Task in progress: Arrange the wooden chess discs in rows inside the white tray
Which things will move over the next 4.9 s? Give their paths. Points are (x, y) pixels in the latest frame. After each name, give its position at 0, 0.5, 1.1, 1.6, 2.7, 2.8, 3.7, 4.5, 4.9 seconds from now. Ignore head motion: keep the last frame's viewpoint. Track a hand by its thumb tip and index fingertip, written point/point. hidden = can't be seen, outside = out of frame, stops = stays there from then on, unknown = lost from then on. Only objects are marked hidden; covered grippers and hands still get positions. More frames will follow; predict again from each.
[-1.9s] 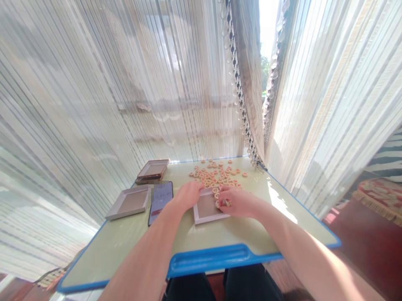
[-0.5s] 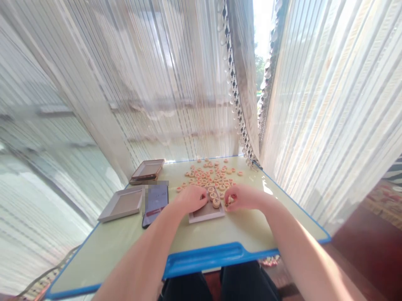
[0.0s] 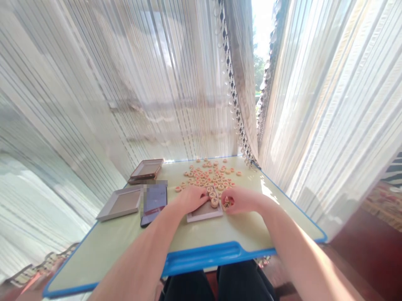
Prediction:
round wooden chess disc: (225, 207) (226, 207) (217, 209) (208, 208) (207, 212) (207, 212) (208, 212) hidden hidden
left hand: (208, 197)/(202, 202) (202, 192)/(201, 196) (199, 190)/(201, 188) (198, 189)/(202, 191) (195, 188)/(199, 191) (195, 188)/(200, 190) (195, 190)/(199, 194) stops
right hand: (231, 210)/(223, 206) (231, 210)/(226, 205) (223, 215)/(219, 210) (211, 212)/(208, 206) (208, 206)/(205, 209) (209, 208)/(204, 211) (208, 212)/(204, 215) (214, 211)/(209, 216) (214, 210)/(210, 215)

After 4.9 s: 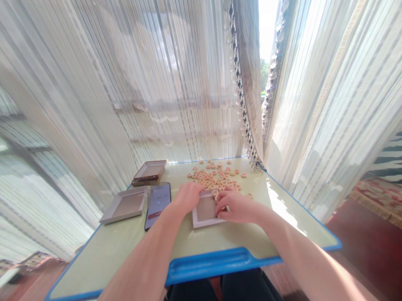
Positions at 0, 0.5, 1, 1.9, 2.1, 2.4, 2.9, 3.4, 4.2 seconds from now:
left hand: (198, 192)/(203, 197) (198, 192)/(204, 195) (199, 192)/(204, 195) (206, 203)/(211, 209) (209, 202)/(211, 210) (209, 203)/(210, 210) (206, 197)/(210, 203) (208, 198)/(213, 203) (198, 191)/(200, 188)
right hand: (220, 214)/(216, 219) (227, 209)/(219, 219) (223, 214)/(219, 219) (229, 186)/(224, 189) (228, 187)/(223, 189) (229, 186)/(224, 189) (229, 185)/(224, 186) (227, 186)/(222, 186) (236, 188)/(232, 188)

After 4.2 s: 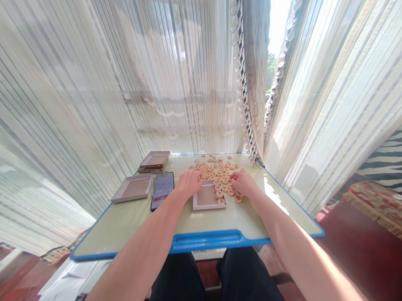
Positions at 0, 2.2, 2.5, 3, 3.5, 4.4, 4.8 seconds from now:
left hand: (199, 180)/(201, 178) (193, 178)/(204, 173) (193, 180)/(202, 179) (204, 179)/(208, 181) (204, 179)/(209, 180) (204, 181)/(207, 183) (205, 182)/(207, 186)
right hand: (235, 180)/(231, 180) (231, 176)/(227, 175) (232, 176)/(227, 176) (223, 188)/(220, 186) (223, 199)/(218, 196) (224, 200)/(216, 197) (225, 203)/(217, 199)

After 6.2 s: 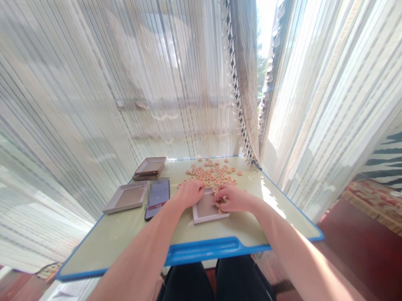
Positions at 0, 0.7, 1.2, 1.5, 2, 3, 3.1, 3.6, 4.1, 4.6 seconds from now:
left hand: (202, 189)/(205, 191) (201, 189)/(202, 193) (201, 183)/(202, 186) (210, 184)/(213, 187) (211, 184)/(210, 192) (193, 181)/(202, 176) (190, 182)/(199, 177) (197, 184)/(204, 179) (200, 186)/(208, 187) (203, 185)/(202, 186)
right hand: (221, 207)/(213, 205) (220, 205)/(215, 204) (221, 194)/(216, 193) (226, 181)/(222, 181) (225, 181)/(222, 184) (232, 181)/(229, 180) (232, 181)/(229, 179) (221, 184)/(217, 182) (227, 183)/(223, 183) (229, 184)/(225, 185)

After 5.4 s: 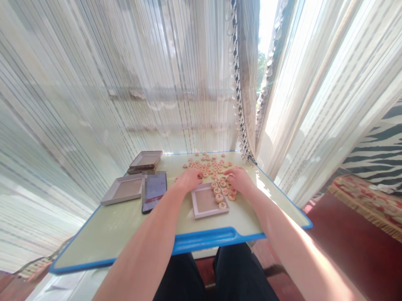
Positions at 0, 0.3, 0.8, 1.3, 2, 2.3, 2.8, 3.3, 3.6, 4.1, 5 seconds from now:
white square tray: (210, 201) (210, 201) (210, 201) (210, 201) (207, 197) (205, 196) (202, 192) (207, 190) (207, 191) (207, 191) (211, 191)
left hand: (201, 180)/(204, 177) (209, 175)/(208, 169) (205, 177)/(204, 175) (202, 176)/(200, 176) (201, 182)/(205, 182) (198, 181)/(202, 182) (198, 175)/(198, 180) (198, 175)/(198, 180) (198, 175)/(199, 180) (198, 175)/(199, 179) (208, 190)/(205, 191)
right hand: (231, 175)/(224, 176) (225, 175)/(219, 172) (224, 176)/(220, 176) (233, 174)/(227, 172) (226, 175)/(222, 175) (217, 180)/(218, 178) (217, 185)/(216, 182) (216, 195)/(213, 189) (217, 195)/(215, 190) (219, 192)/(214, 187) (221, 181)/(221, 186)

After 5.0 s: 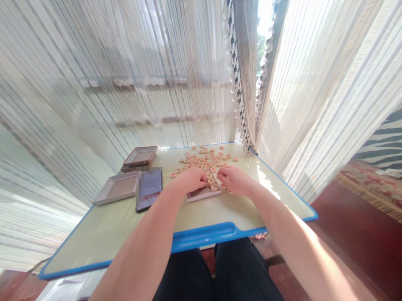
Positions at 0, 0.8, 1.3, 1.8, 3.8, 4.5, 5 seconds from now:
right hand: (219, 175)/(218, 181) (232, 174)/(228, 174) (222, 175)/(218, 174) (222, 175)/(217, 175) (216, 170)/(214, 174) stops

